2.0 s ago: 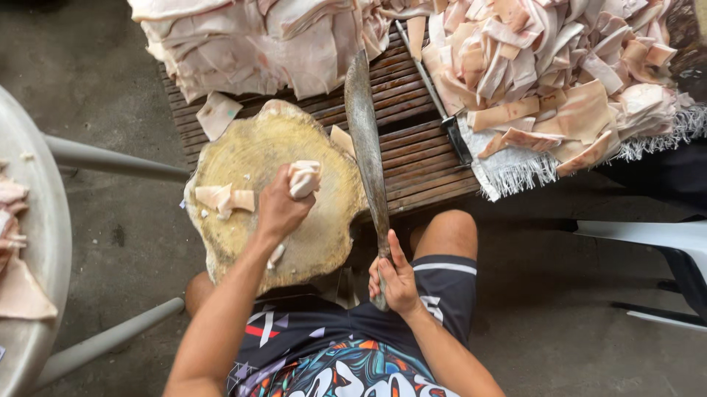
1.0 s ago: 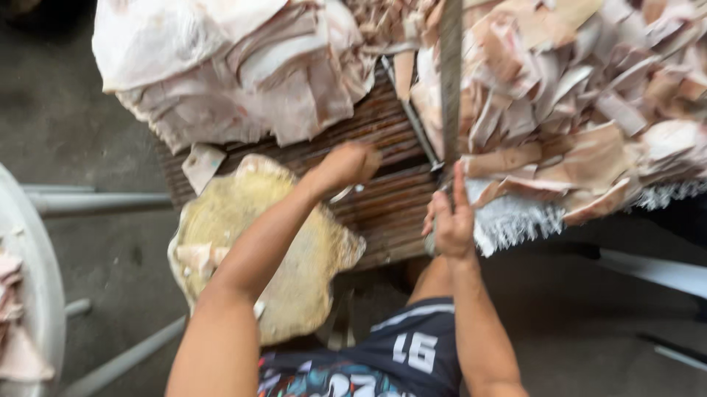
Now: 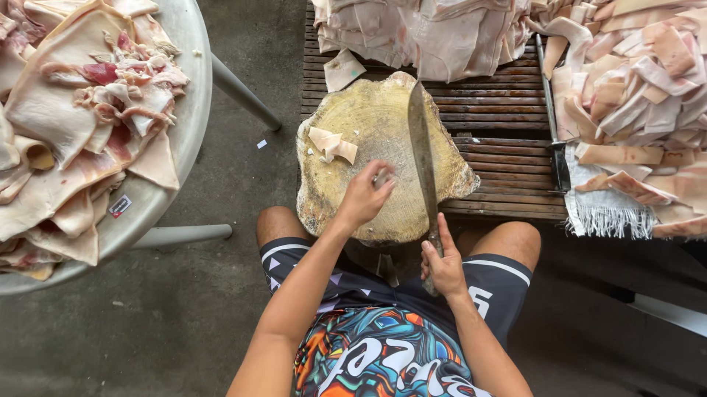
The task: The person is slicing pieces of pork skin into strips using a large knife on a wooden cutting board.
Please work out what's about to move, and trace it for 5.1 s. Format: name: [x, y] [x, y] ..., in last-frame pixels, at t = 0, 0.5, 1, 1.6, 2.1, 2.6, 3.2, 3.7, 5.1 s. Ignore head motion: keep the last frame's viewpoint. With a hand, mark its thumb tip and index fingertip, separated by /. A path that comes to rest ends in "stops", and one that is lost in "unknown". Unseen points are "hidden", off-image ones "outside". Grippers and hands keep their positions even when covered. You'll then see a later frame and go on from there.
large knife: [423, 165] [433, 171] [438, 163] [388, 162] [379, 156] [380, 183] [372, 185] [363, 187] [351, 193]
ragged pork skin strip: [333, 146] [338, 144] [399, 157] [358, 191] [353, 188] [349, 198] [354, 190] [354, 191] [343, 199]
small white pork skin scrap: [381, 176] [398, 165] stops
left hand: [391, 185]/[392, 173] [333, 133]/[317, 124] [377, 137]/[370, 146] [336, 198]/[329, 198] [334, 199]/[325, 196] [334, 202]/[326, 195] [356, 205]/[352, 194] [359, 218]/[358, 210] [334, 216]/[329, 207]
right hand: [423, 246]/[439, 214] [431, 244]/[445, 214] [434, 239]/[446, 210] [416, 258]/[423, 228] [424, 280]/[430, 252] [419, 263]/[419, 234] [406, 274]/[408, 243] [398, 275]/[397, 245] [392, 277]/[389, 247]

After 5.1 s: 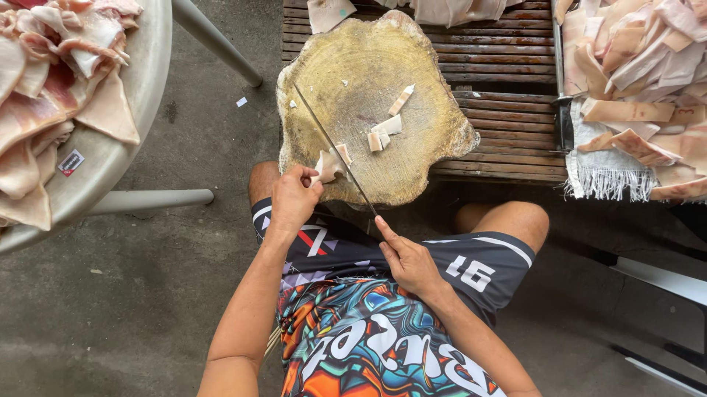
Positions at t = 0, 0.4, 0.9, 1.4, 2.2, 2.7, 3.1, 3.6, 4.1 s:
large knife: [338, 157] [341, 130] [377, 138] [346, 137] [343, 155] [343, 159] [362, 136] [338, 154] [367, 139]
left hand: [319, 183]/[314, 174] [321, 185]/[317, 177] [320, 186]/[319, 177] [318, 166]/[323, 159] [320, 163]/[324, 156] [322, 162]/[323, 154] [315, 172]/[311, 172] [303, 170]/[307, 161] [337, 174]/[331, 170]
right hand: [382, 247]/[379, 216] [392, 259]/[395, 231] [403, 233]/[403, 204] [396, 241]/[396, 212] [385, 247]/[384, 216] [387, 249]/[385, 218] [397, 244]/[398, 213] [388, 251]/[386, 219] [402, 248]/[404, 214]

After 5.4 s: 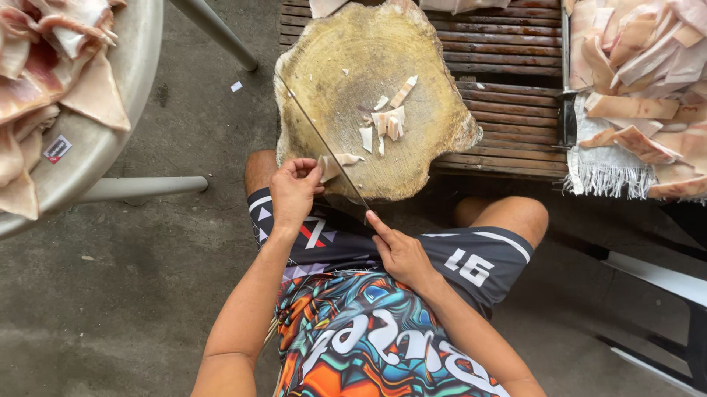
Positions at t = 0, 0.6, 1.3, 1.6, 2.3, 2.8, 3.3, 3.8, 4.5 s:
large knife: [326, 149] [332, 136] [326, 118] [337, 120] [325, 146] [392, 116] [454, 118] [435, 118] [419, 117]
bunch of chopped pork skin bits: [386, 124] [386, 124] [386, 124] [386, 124] [386, 124] [386, 124] [405, 143] [404, 150] [379, 145]
left hand: [319, 166]/[317, 165] [325, 167]/[323, 168] [332, 171]/[330, 170] [329, 171]/[328, 169] [314, 170]/[312, 166] [357, 163]/[353, 157] [405, 105]/[388, 94] [382, 209]/[385, 153] [368, 203]/[368, 170]
right hand: [377, 243]/[373, 214] [381, 239]/[379, 209] [383, 245]/[384, 217] [383, 226]/[381, 195] [369, 234]/[363, 204] [409, 230]/[418, 198] [440, 211]/[459, 181] [430, 208]/[446, 177] [421, 207]/[434, 176]

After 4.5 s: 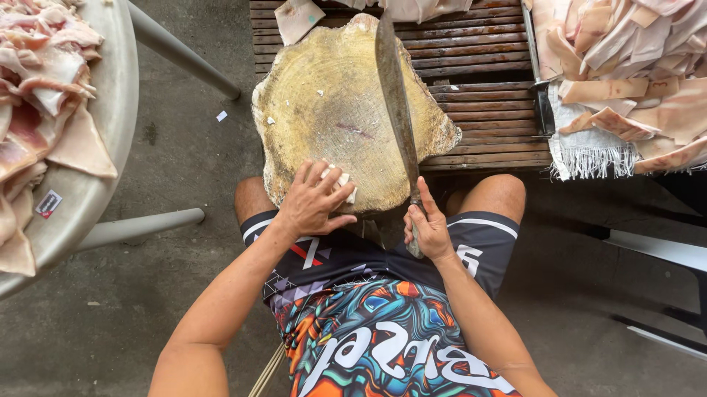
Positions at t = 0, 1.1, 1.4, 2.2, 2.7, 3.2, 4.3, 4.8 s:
large knife: [399, 121] [408, 116] [411, 114] [402, 120] [535, 21] outside outside outside
bunch of chopped pork skin bits: [339, 182] [343, 119] [349, 153] [386, 100] outside hidden hidden hidden
left hand: [355, 215]/[352, 182] [311, 136]/[313, 138] [330, 174]/[319, 161] [352, 160]/[348, 151] [484, 37]/[477, 37] outside outside outside
right hand: [411, 211]/[420, 179] [425, 198]/[432, 166] [424, 194]/[430, 162] [421, 206]/[430, 171] [547, 142]/[575, 101] outside outside outside

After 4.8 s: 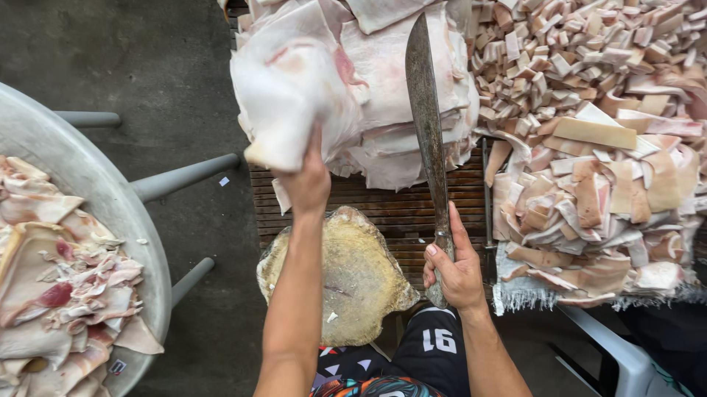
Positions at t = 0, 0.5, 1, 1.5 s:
large knife: [430, 149] [452, 166] [462, 181] [469, 170]
large pork skin sheet: [289, 99] [349, 225] [384, 225] [440, 235]
left hand: [314, 133]/[312, 119] [349, 260]/[360, 247] [382, 251]/[396, 245] [343, 186]/[330, 179]
right hand: [431, 250]/[451, 205] [443, 256]/[468, 215] [450, 271]/[476, 229] [460, 278]/[484, 233]

